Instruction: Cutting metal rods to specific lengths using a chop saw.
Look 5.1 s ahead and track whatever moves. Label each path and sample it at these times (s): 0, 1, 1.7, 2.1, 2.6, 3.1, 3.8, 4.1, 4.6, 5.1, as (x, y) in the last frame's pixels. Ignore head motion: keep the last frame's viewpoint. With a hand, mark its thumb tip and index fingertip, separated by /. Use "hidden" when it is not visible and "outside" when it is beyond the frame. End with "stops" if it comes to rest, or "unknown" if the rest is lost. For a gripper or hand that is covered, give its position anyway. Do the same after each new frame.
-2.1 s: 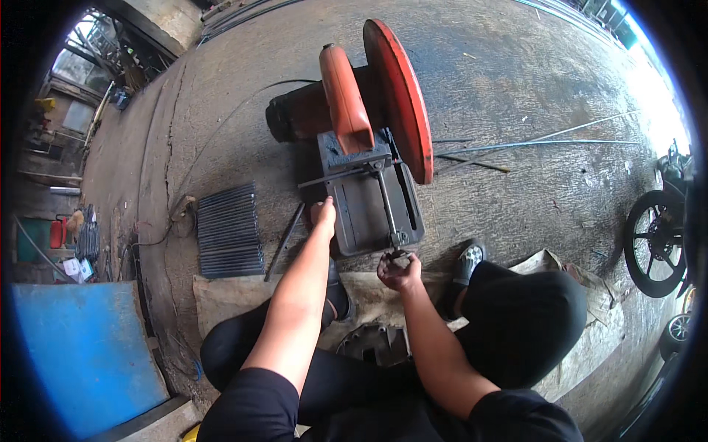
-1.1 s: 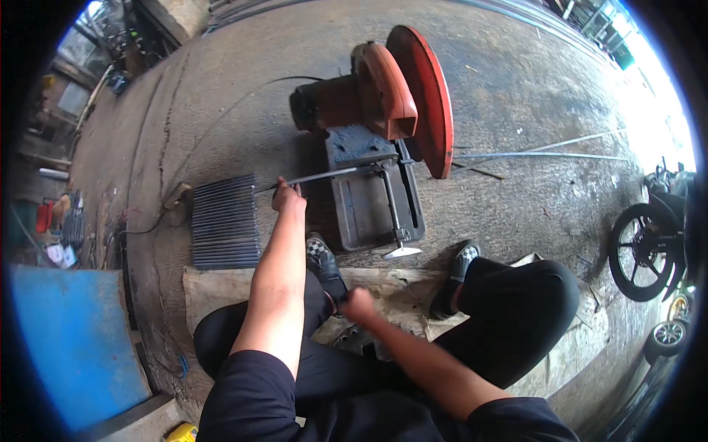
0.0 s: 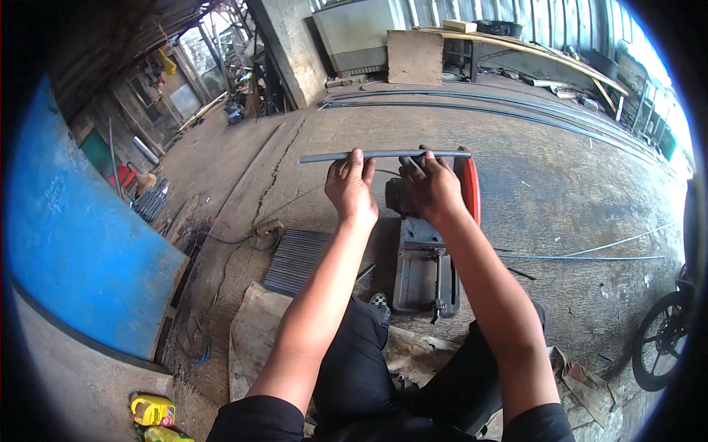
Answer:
short steel rod: (385, 155) (477, 264) (468, 271) (464, 276) (463, 277) (467, 274) stops
orange chop saw: (437, 199) (455, 201) (451, 203) stops
left hand: (357, 151)/(353, 154) (438, 176)/(429, 174) (434, 171)/(423, 169) stops
right hand: (428, 154)/(419, 154) (477, 262)/(476, 267) (467, 264)/(459, 273) (463, 269)/(454, 278) (460, 268)/(455, 276) (463, 268)/(460, 269) (466, 270)/(466, 262) (465, 268)/(466, 269) (464, 267)/(463, 273) (468, 266)/(460, 276)

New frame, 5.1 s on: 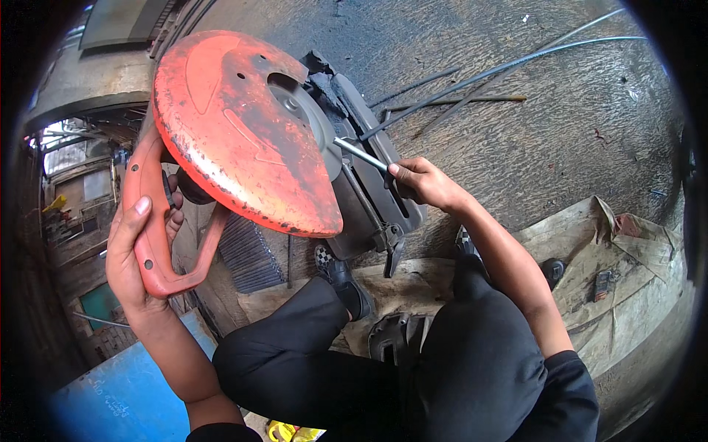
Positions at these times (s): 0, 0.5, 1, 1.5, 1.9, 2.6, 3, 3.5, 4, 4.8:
short steel rod: (400, 175) (397, 181) (399, 179) (399, 175) (401, 168) (397, 187) (398, 182) (409, 175) (398, 184) (414, 167)
right hand: (389, 167)/(389, 188) (382, 176)/(384, 190) (382, 176)/(387, 178) (385, 175)/(387, 172) (389, 174)/(383, 156) (384, 176)/(385, 196) (383, 179)/(377, 178) (397, 172)/(393, 173) (386, 181)/(385, 191) (399, 169)/(392, 156)

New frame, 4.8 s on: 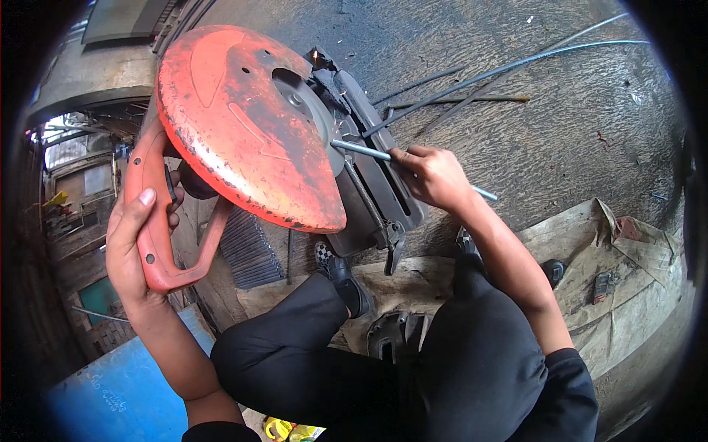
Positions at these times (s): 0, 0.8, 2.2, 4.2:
short steel rod: (416, 165) (423, 98) (419, 127) (407, 182)
right hand: (401, 167)/(394, 154) (406, 114)/(384, 108) (407, 136)/(398, 126) (398, 171)/(391, 184)

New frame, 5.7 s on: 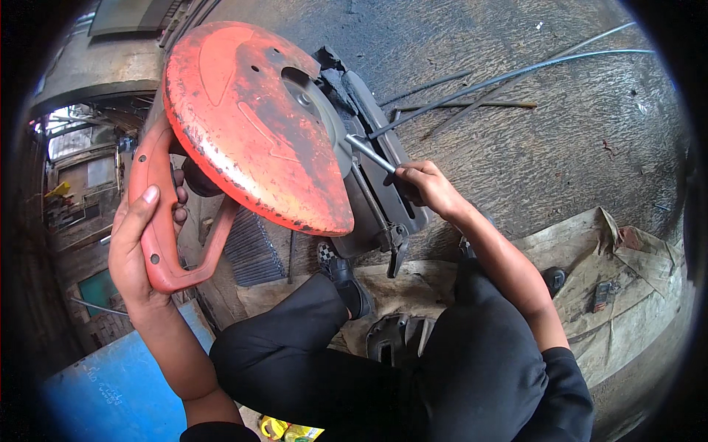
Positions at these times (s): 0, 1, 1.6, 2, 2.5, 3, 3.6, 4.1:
right hand: (400, 170)/(390, 185) (391, 182)/(387, 160) (400, 175)/(391, 194) (388, 183)/(387, 199) (390, 182)/(390, 171) (404, 172)/(400, 172) (393, 183)/(389, 179) (402, 173)/(395, 158)

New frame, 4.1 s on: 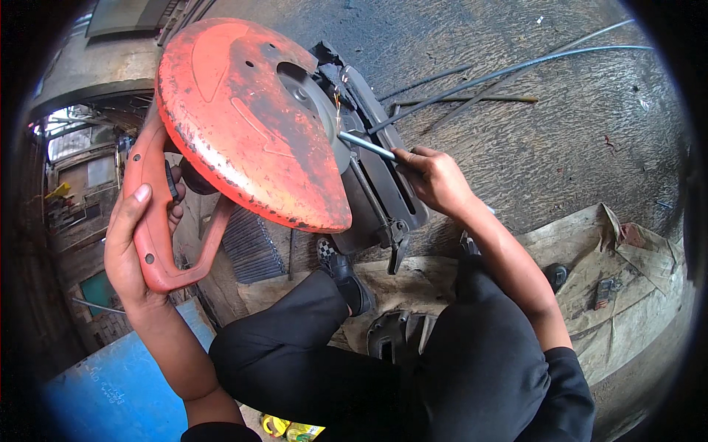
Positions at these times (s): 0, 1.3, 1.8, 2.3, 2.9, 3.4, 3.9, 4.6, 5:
short steel rod: (413, 166) (439, 105) (437, 101) (435, 97) (460, 121) (78, 307) (97, 327) (117, 240) (112, 314)
left hand: (136, 186)/(154, 163) (136, 183)/(151, 166) (133, 181)/(150, 170) (133, 178)/(150, 169) (165, 161)/(177, 145) (124, 288)/(100, 248) (102, 334)/(90, 309) (100, 251)/(111, 230) (105, 293)/(110, 285)
right hand: (403, 168)/(396, 152) (421, 123)/(394, 112) (420, 115)/(395, 107) (416, 117)/(392, 107) (448, 126)/(440, 115) (70, 353)/(112, 280) (103, 351)/(113, 334) (109, 270)/(122, 237) (132, 354)/(119, 346)

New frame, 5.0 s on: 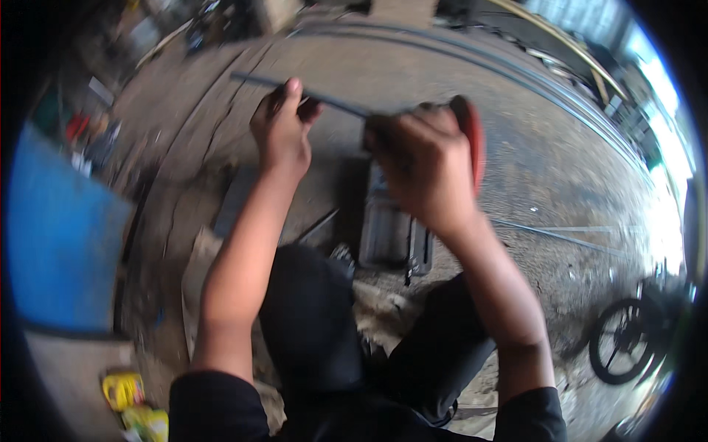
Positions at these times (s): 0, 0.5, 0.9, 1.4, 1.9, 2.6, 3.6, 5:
short steel rod: (330, 102) (245, 208) (252, 235) (253, 230) (252, 233) (251, 232) hidden hidden
left hand: (293, 82)/(295, 87) (247, 203)/(250, 205) (253, 220)/(251, 224) (264, 227)/(265, 225) (260, 228)/(267, 223) (262, 222)/(268, 219) (262, 222)/(267, 219) (458, 148)/(463, 143)
right hand: (374, 143)/(376, 125) (275, 214)/(273, 210) (292, 230)/(289, 222) (302, 232)/(301, 225) (308, 237)/(307, 229) (310, 241)/(308, 233) (311, 225)/(310, 217) (410, 268)/(414, 274)

